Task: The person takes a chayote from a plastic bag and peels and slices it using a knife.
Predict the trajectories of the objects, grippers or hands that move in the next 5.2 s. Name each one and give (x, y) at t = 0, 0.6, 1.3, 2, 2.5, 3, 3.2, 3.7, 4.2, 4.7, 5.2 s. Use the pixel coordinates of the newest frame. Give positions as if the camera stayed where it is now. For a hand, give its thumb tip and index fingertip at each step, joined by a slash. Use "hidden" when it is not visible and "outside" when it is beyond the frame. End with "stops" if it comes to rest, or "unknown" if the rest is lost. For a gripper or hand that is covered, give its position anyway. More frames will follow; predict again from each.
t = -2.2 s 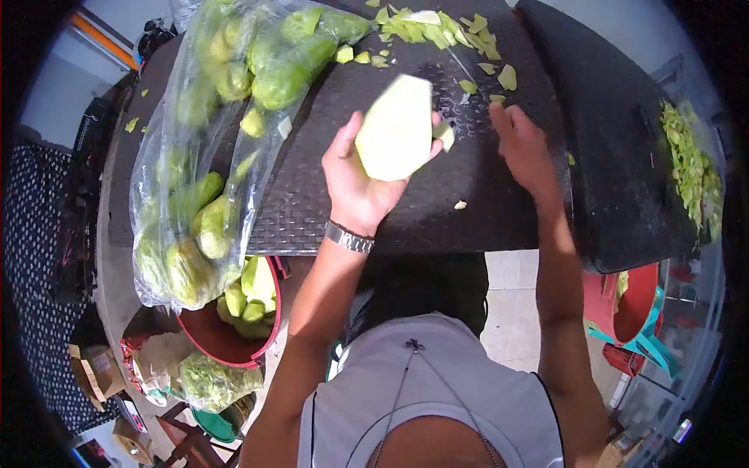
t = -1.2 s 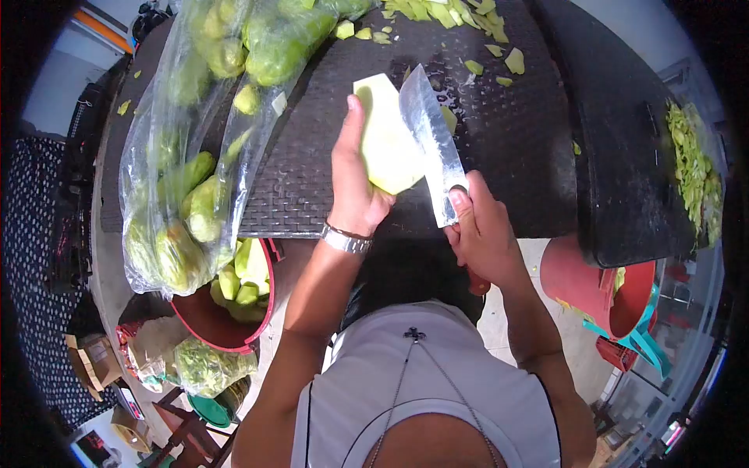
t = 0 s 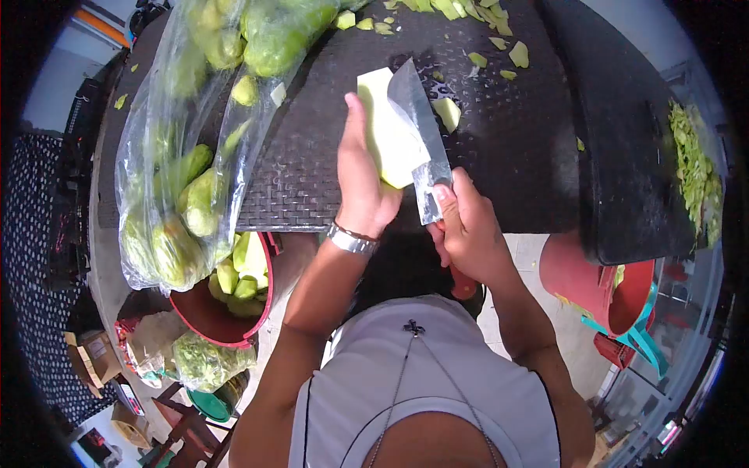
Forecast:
large knife with red handle: (428, 152) (467, 115) (378, 176) (367, 145) (362, 129) (395, 100) (427, 100) (438, 135) (428, 139) (431, 125) (430, 135)
peeled chayote half: (390, 129) (386, 132) (388, 117) (394, 116) (396, 120) (390, 125) (380, 113) (369, 117) (374, 118) (399, 133) (392, 126)
left hand: (350, 99)/(402, 94) (325, 112)/(379, 86) (317, 101)/(383, 71) (338, 117)/(383, 79) (333, 128)/(377, 85) (413, 129)/(385, 86) (371, 104)/(386, 88) (324, 91)/(358, 79) (333, 92)/(368, 83) (369, 100)/(407, 96) (362, 93)/(420, 95)
right hand: (436, 191)/(439, 201) (470, 149)/(459, 157) (406, 211)/(439, 194) (404, 185)/(429, 147) (404, 170)/(429, 148) (435, 136)/(423, 174) (457, 97)/(444, 176) (458, 164)/(459, 180) (447, 172)/(450, 182) (442, 164)/(438, 173) (434, 168)/(424, 182)

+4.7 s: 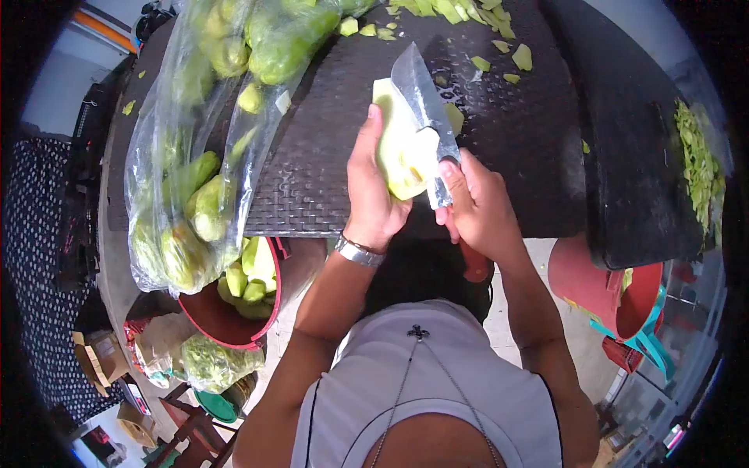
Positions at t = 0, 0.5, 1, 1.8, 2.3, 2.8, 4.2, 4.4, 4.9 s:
large knife with red handle: (433, 131) (432, 141) (433, 147) (421, 141) (433, 120) (374, 172) (361, 162) (362, 150) (459, 83)
peeled chayote half: (400, 140) (393, 133) (396, 133) (383, 127) (387, 130) (373, 121) (356, 121) (368, 127) (364, 129)
left hand: (370, 108)/(409, 102) (363, 101)/(422, 101) (369, 100)/(421, 101) (364, 104)/(400, 93) (341, 103)/(385, 89) (310, 112)/(372, 84) (286, 126)/(357, 85) (298, 129)/(368, 92) (319, 105)/(364, 92)
right hand: (444, 170)/(441, 179) (436, 175)/(427, 188) (436, 165)/(421, 184) (440, 138)/(425, 172) (446, 125)/(432, 146) (428, 177)/(440, 183) (394, 196)/(429, 196) (385, 181)/(427, 182) (478, 81)/(471, 141)

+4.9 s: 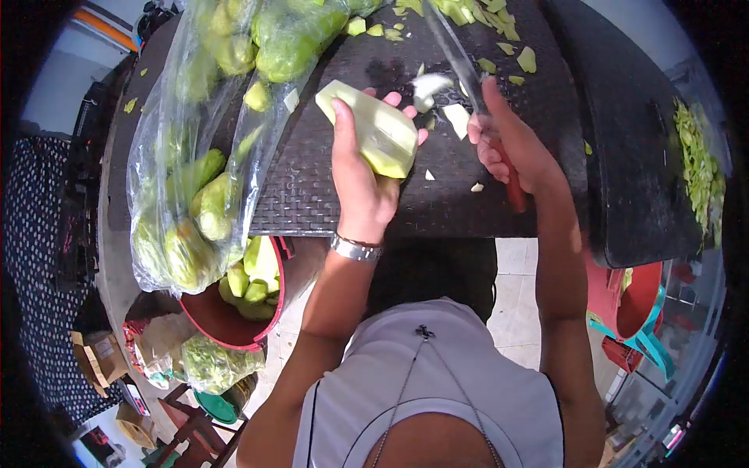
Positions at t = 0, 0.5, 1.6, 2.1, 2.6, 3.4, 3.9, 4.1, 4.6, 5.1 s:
large knife with red handle: (468, 84) (422, 125) (362, 160) (438, 78) (390, 80) (413, 44) (469, 13) (457, 28) (462, 52) (458, 54)
peeled chayote half: (374, 129) (359, 131) (388, 143) (386, 137) (392, 151) (366, 190) (228, 314) (234, 315) hidden hidden
left hand: (331, 103)/(374, 92) (299, 115)/(355, 89) (325, 149)/(385, 106) (337, 112)/(390, 99) (352, 113)/(404, 110) (357, 162)/(385, 163) (240, 323)/(227, 310) (230, 314)/(215, 304) (279, 76)/(264, 46) (282, 71)/(262, 59)
right hand: (487, 83)/(479, 142) (455, 168)/(460, 166) (397, 201)/(432, 178) (440, 132)/(449, 154) (397, 155)/(427, 141) (424, 90)/(442, 87) (492, 37)/(486, 64) (492, 48)/(489, 70) (489, 129)/(487, 110) (482, 135)/(478, 121)

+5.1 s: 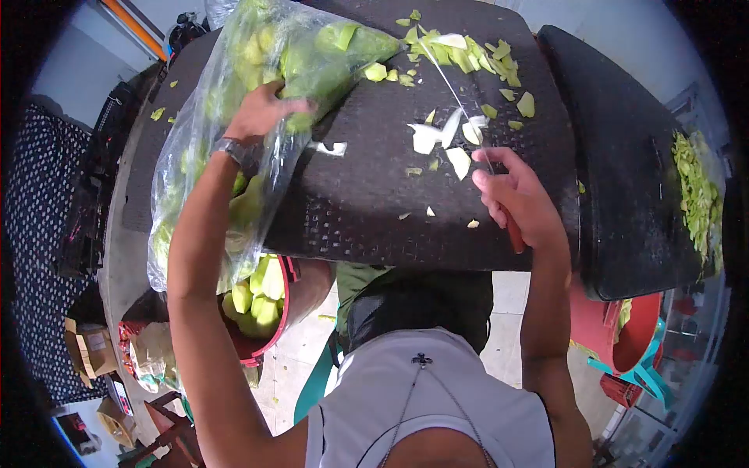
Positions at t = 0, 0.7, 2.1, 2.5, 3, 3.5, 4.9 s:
large knife with red handle: (459, 103) (471, 95) (431, 177) (464, 137) (477, 110) (475, 116) (416, 182)
whole green chayote: (307, 101) (211, 100) (422, 163) (417, 171) (353, 166) (391, 153) (419, 179)
left hand: (307, 106)/(289, 93) (194, 92)/(224, 76) (425, 213)/(410, 147) (423, 222)/(410, 160) (286, 135)/(371, 117) (381, 143)/(386, 121) (429, 229)/(399, 138)
right hand: (476, 176)/(475, 163) (476, 162)/(474, 161) (463, 188)/(492, 170) (487, 147)/(502, 146) (499, 140)/(502, 169) (491, 152)/(489, 177) (454, 192)/(479, 172)

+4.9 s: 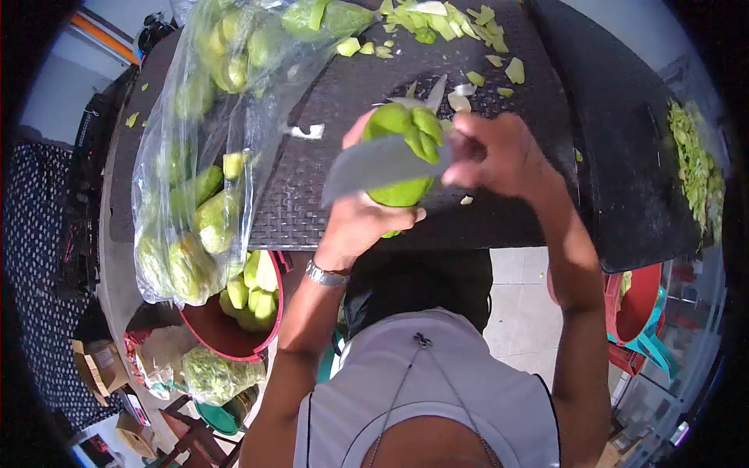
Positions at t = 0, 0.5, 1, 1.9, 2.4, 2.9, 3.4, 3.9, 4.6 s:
large knife with red handle: (400, 161) (453, 106) (392, 154) (399, 155) (457, 99) (436, 137) (404, 192) (397, 192) (439, 110)
whole green chayote: (400, 161) (378, 150) (395, 175) (395, 171) (386, 170) (417, 157) (418, 155) (410, 163) (395, 167)
left hand: (418, 212)/(377, 115) (407, 203)/(365, 125) (420, 225)/(398, 146) (411, 230)/(380, 139) (399, 228)/(369, 135) (417, 208)/(426, 146) (424, 215)/(385, 128) (434, 214)/(386, 136) (418, 210)/(378, 123)
right hand: (443, 170)/(469, 146) (482, 131)/(505, 138) (440, 186)/(469, 167) (449, 181)/(469, 166) (478, 119)/(493, 130) (497, 110)/(497, 137) (445, 221)/(482, 184) (429, 219)/(470, 182) (470, 123)/(487, 125)

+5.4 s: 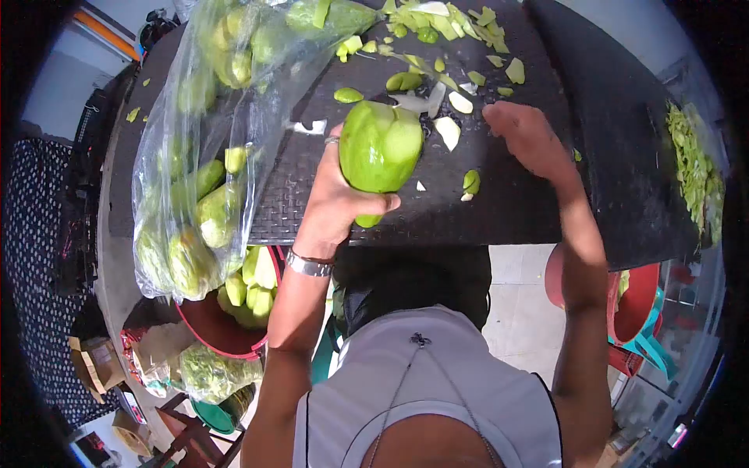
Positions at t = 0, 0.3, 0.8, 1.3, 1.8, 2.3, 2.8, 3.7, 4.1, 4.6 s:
large knife with red handle: (451, 84) (462, 73) (474, 114) (381, 213) (415, 116) (425, 111) (384, 196) (381, 155) (379, 203) (391, 167)
whole green chayote: (380, 152) (362, 165) (379, 160) (392, 165) (386, 171) (388, 174) (390, 157) (385, 169) (397, 167) (399, 181)
left hand: (402, 205)/(366, 117) (286, 140)/(385, 111) (311, 133)/(389, 114) (346, 140)/(397, 132) (343, 145)/(389, 134) (341, 154)/(389, 137) (319, 152)/(362, 132) (325, 159)/(371, 131) (343, 168)/(383, 146) (359, 174)/(394, 143)
right hand: (482, 111)/(495, 129) (489, 104)/(495, 128) (501, 109)/(470, 176) (414, 242)/(455, 210) (445, 169)/(469, 162) (452, 140)/(465, 138) (430, 205)/(456, 178) (431, 189)/(462, 174) (422, 223)/(452, 186) (432, 186)/(458, 165)

